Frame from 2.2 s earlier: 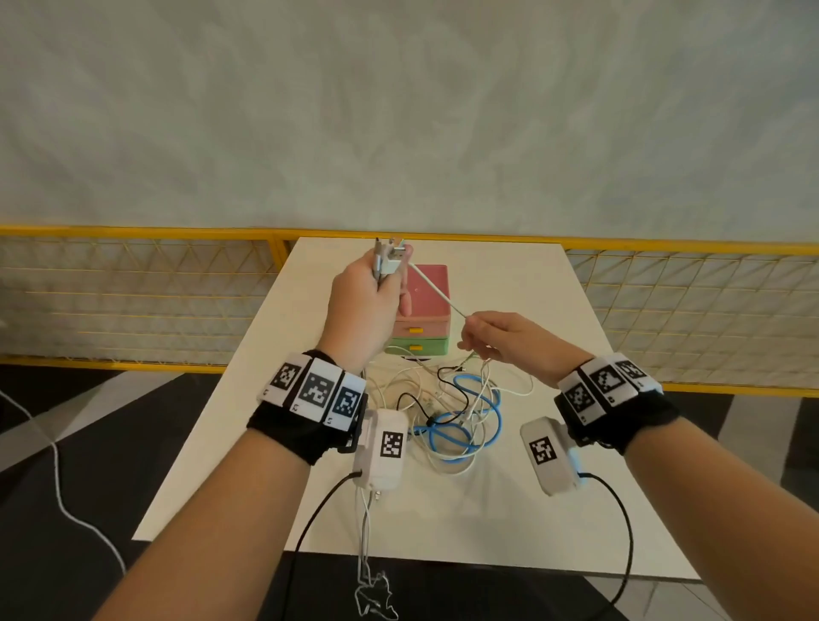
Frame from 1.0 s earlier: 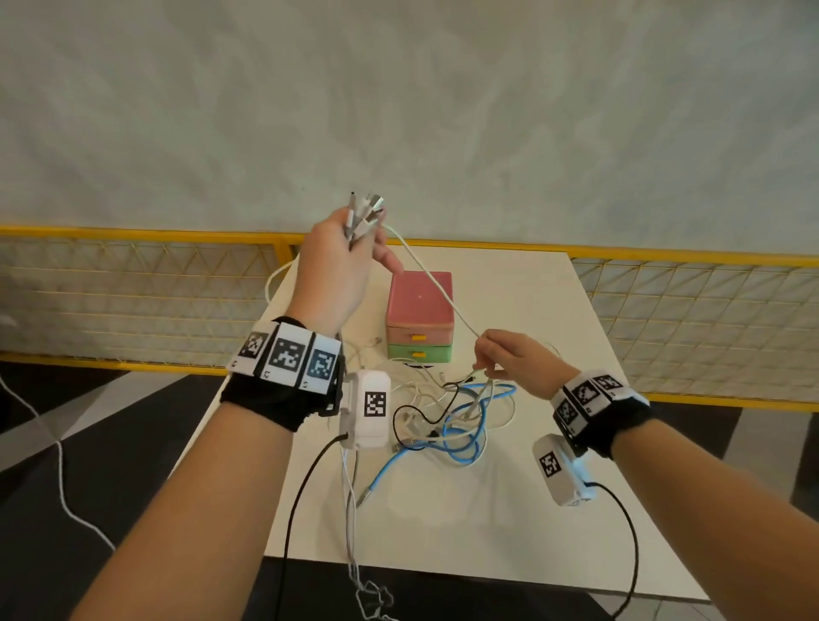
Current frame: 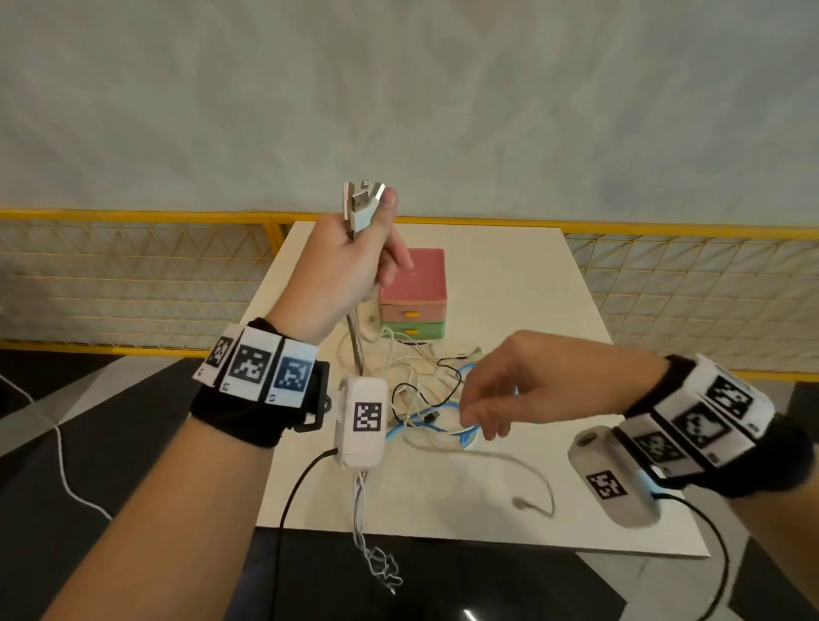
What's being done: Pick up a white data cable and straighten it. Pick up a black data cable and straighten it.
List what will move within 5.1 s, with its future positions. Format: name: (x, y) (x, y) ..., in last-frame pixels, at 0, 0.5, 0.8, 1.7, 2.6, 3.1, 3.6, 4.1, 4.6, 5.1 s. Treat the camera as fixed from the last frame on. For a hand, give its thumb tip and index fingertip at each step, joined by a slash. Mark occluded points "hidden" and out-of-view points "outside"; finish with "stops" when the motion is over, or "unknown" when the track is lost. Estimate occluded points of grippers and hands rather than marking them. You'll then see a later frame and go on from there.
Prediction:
bundle of data cables: (361, 211) (435, 262) (404, 249) (327, 213) (332, 319) (334, 328) (384, 322) (399, 285) (374, 237) (375, 225)
white data cable: (448, 431) (492, 520) hidden hidden hidden hidden hidden hidden hidden hidden
black data cable: (429, 397) (429, 397) (429, 397) (429, 397) (429, 397) (373, 372) (325, 318) (374, 288) (370, 290) (386, 272)
left hand: (396, 192)/(413, 266) (480, 240)/(515, 321) (424, 233)/(440, 300) (343, 210)/(353, 270) (353, 305)/(382, 336) (351, 316)/(374, 349) (393, 319)/(409, 335) (420, 282)/(435, 297) (394, 225)/(405, 260) (397, 213)/(431, 234)
right hand: (461, 409)/(467, 419) (423, 348)/(413, 367) (430, 361)/(420, 383) (422, 507)/(407, 465) (447, 412)/(433, 411) (433, 421)/(425, 414) (422, 352)/(412, 342) (428, 324)/(430, 314) (421, 327)/(417, 346) (429, 294)/(421, 307)

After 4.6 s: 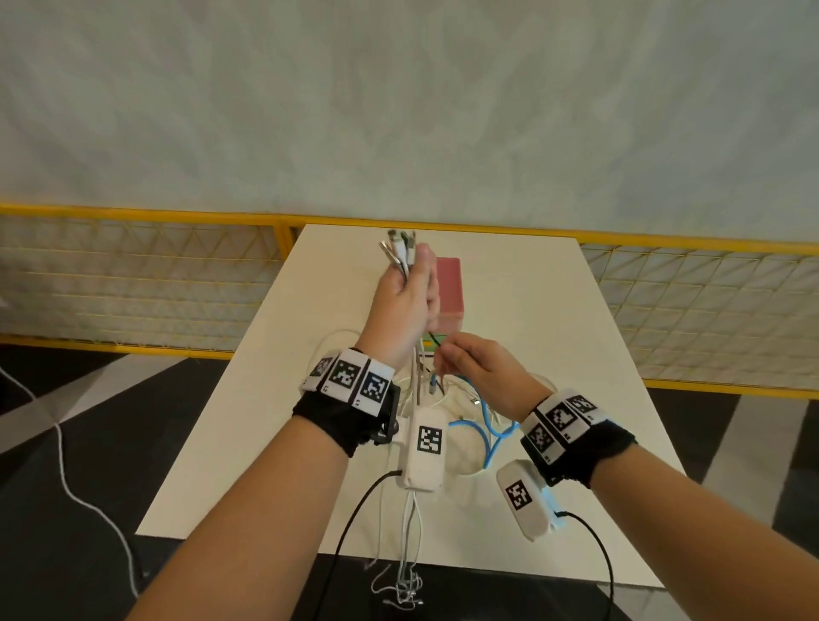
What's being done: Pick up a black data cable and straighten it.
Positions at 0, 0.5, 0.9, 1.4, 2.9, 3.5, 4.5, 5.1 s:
bundle of data cables: (401, 252) (403, 240) (413, 261) (388, 256) (332, 202) (407, 322) (386, 277) (311, 218)
black data cable: (435, 339) (442, 311) (454, 297) (454, 251) hidden outside outside (309, 465)
left hand: (422, 240)/(433, 277) (428, 229)/(461, 250) (421, 263)/(423, 298) (387, 260)/(391, 213) (351, 196)/(376, 290) (460, 312)/(485, 313) (424, 255)/(445, 341) (340, 213)/(366, 270)
right hand: (444, 346)/(439, 366) (453, 311)/(444, 324) (462, 307)/(457, 330) (465, 305)/(454, 311) (423, 469)/(424, 462) (413, 384)/(405, 398) (424, 375)/(415, 394) (413, 520)/(379, 475)

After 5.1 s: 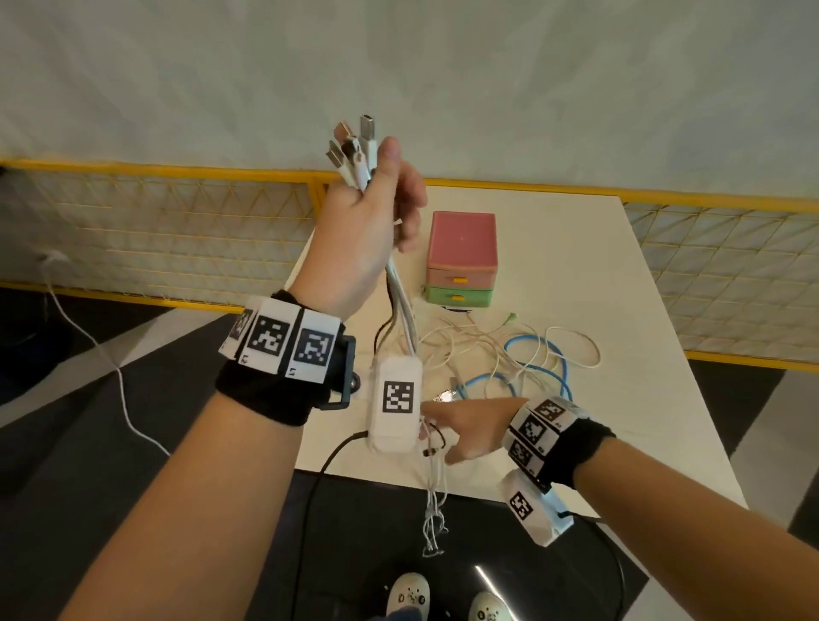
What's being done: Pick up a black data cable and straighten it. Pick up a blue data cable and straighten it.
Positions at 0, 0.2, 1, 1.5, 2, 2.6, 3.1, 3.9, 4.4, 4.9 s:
bundle of data cables: (356, 156) (386, 220) (397, 261) (447, 248) (409, 194) (444, 185) (473, 206) (469, 196) (480, 205) (467, 189)
black data cable: (386, 324) hidden hidden hidden hidden hidden hidden (433, 319) (437, 309) (435, 304)
blue data cable: (529, 366) (529, 366) (480, 377) (492, 366) (507, 361) (522, 337) (530, 317) (528, 282) (519, 263) (510, 218)
left hand: (388, 145)/(412, 200) (418, 210)/(427, 250) (423, 249)/(447, 266) (481, 248)/(484, 272) (441, 173)/(472, 186) (480, 182)/(509, 184) (497, 211)/(488, 251) (477, 205)/(477, 234) (480, 212)/(488, 229) (482, 192)/(482, 162)
right hand: (443, 451)/(412, 412) (456, 406)/(434, 390) (451, 323)/(459, 314) (473, 293)/(461, 292) (476, 303)/(476, 324) (486, 285)/(480, 295) (517, 280)/(508, 295) (516, 247)/(503, 250) (509, 232)/(498, 239) (519, 221)/(508, 233)

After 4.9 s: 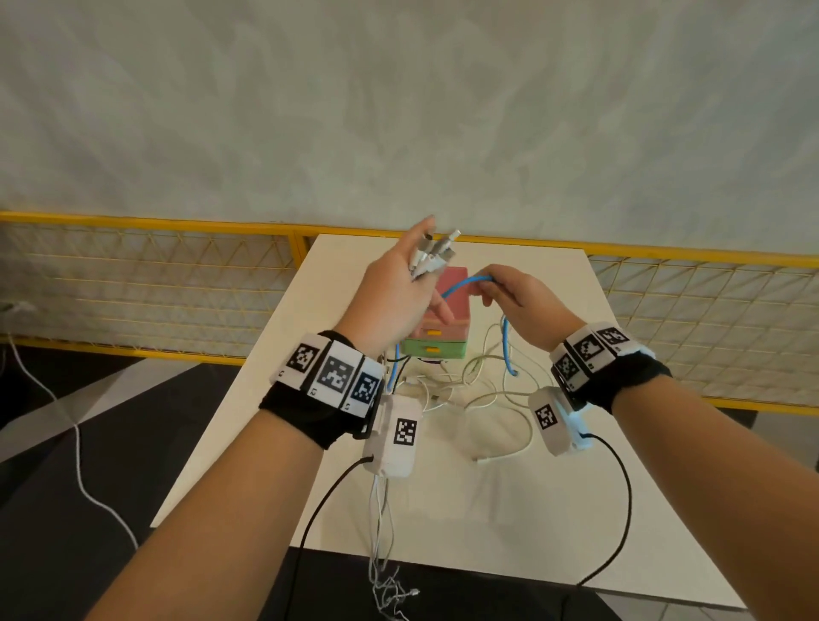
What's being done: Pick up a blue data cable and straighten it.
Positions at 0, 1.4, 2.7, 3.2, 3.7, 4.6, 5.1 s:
bundle of data cables: (431, 255) (429, 235) (381, 251) (369, 255) (453, 356) (457, 386) (451, 338)
black data cable: (403, 365) (424, 394) (482, 447) (464, 458) (472, 513) (505, 567) (490, 531)
blue data cable: (476, 279) (467, 449) (474, 482) (469, 468) (448, 479) (475, 554) (471, 517)
left hand: (445, 258)/(446, 230) (470, 231)/(426, 270) (427, 215)/(428, 301) (418, 216)/(421, 306) (501, 342)/(528, 386) (475, 329)/(499, 373) (503, 337)/(512, 372)
right hand: (485, 282)/(475, 292) (469, 452)/(478, 453) (507, 500)/(478, 484) (485, 515)/(485, 505) (452, 467)/(449, 396) (454, 418)/(440, 439) (454, 374)/(450, 395)

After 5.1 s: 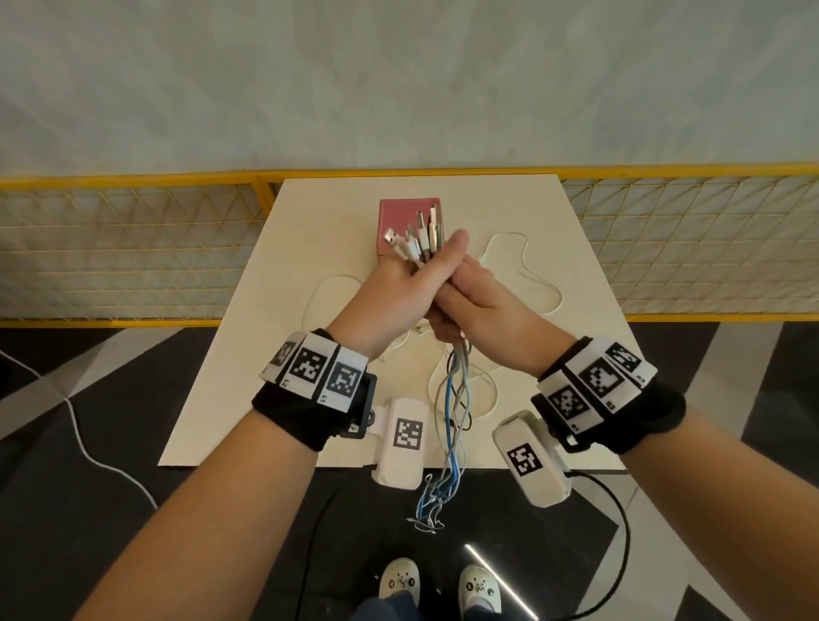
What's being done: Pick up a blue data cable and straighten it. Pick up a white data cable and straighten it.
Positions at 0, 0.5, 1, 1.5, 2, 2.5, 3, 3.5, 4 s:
bundle of data cables: (420, 245) (320, 169) (352, 230) (383, 233) (441, 261) (399, 218) (303, 118) (370, 159) (399, 172)
black data cable: (467, 412) (428, 371) (396, 338) (411, 335) (401, 377) (390, 423) (407, 338) (374, 358) (344, 376)
blue data cable: (449, 403) (395, 317) (382, 331) (400, 328) (396, 441) (420, 308) (393, 400) (373, 411) (361, 419)
white data cable: (473, 384) (473, 384) (454, 348) (463, 362) (478, 291) (429, 214) (411, 206) (434, 146) (436, 180)
left hand: (468, 236)/(481, 273) (372, 139)/(347, 202) (387, 214)/(373, 250) (416, 219)/(415, 256) (470, 247)/(471, 279) (437, 201)/(447, 228) (370, 102)/(389, 100) (394, 157)/(401, 187) (421, 182)/(432, 187)
right hand: (425, 280)/(423, 298) (403, 375)/(403, 375) (504, 374)/(491, 366) (510, 334)/(495, 334) (490, 251)/(495, 270) (449, 257)/(438, 275) (452, 254)/(452, 277) (466, 190)/(469, 218) (457, 194)/(459, 220)

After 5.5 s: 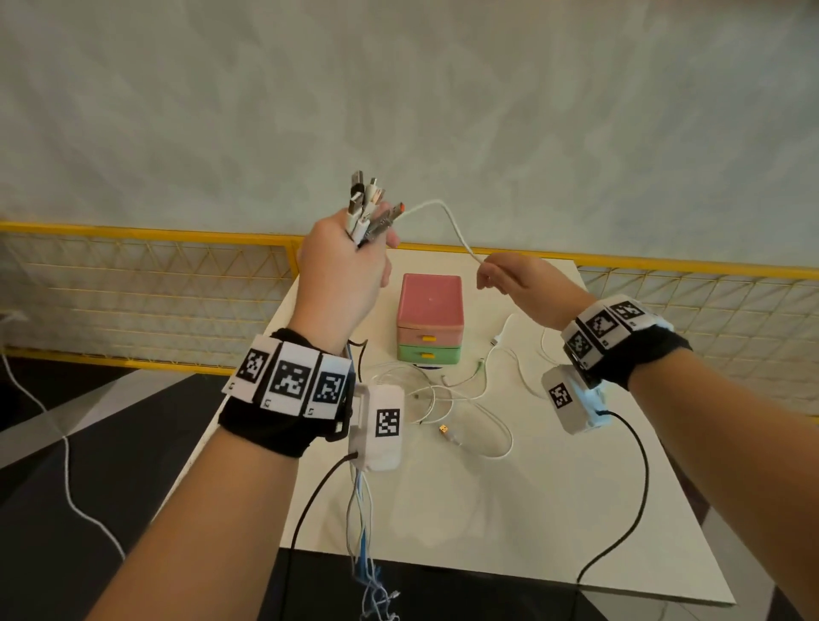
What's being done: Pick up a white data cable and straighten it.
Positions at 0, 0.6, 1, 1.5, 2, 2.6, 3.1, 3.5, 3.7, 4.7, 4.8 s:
bundle of data cables: (367, 215) (410, 268) (461, 352) (423, 278) (397, 245) (452, 372) (450, 466) (475, 398) (469, 383) (452, 340) (442, 323)
black data cable: (361, 352) (419, 433) (463, 497) (459, 473) (456, 455) (432, 459) (466, 513) (453, 544) (473, 549) (453, 477) (451, 462)
blue data cable: (360, 493) (395, 422) (455, 497) (460, 424) (433, 445) (512, 505) (457, 551) (443, 526) (447, 535) (469, 522) (462, 512)
white data cable: (454, 228) (549, 400) (494, 547) (507, 588) hidden hidden hidden hidden hidden hidden hidden
left hand: (382, 208)/(396, 238) (453, 268)/(470, 248) (511, 337)/(546, 404) (475, 265)/(481, 371) (463, 261)/(468, 345) (481, 386)/(475, 403) (464, 482)/(430, 508) (506, 399)/(474, 453) (518, 392)/(504, 431) (500, 361)/(481, 324) (483, 325)/(475, 354)
right hand: (487, 264)/(482, 287) (510, 505)/(516, 517) (527, 424)/(501, 410) (448, 442)/(447, 445) (470, 492)/(474, 487) (488, 428)/(490, 433) (514, 568)/(484, 515) (473, 484)/(440, 444) (430, 456)/(434, 490) (437, 379)/(448, 396) (430, 374)/(429, 389)

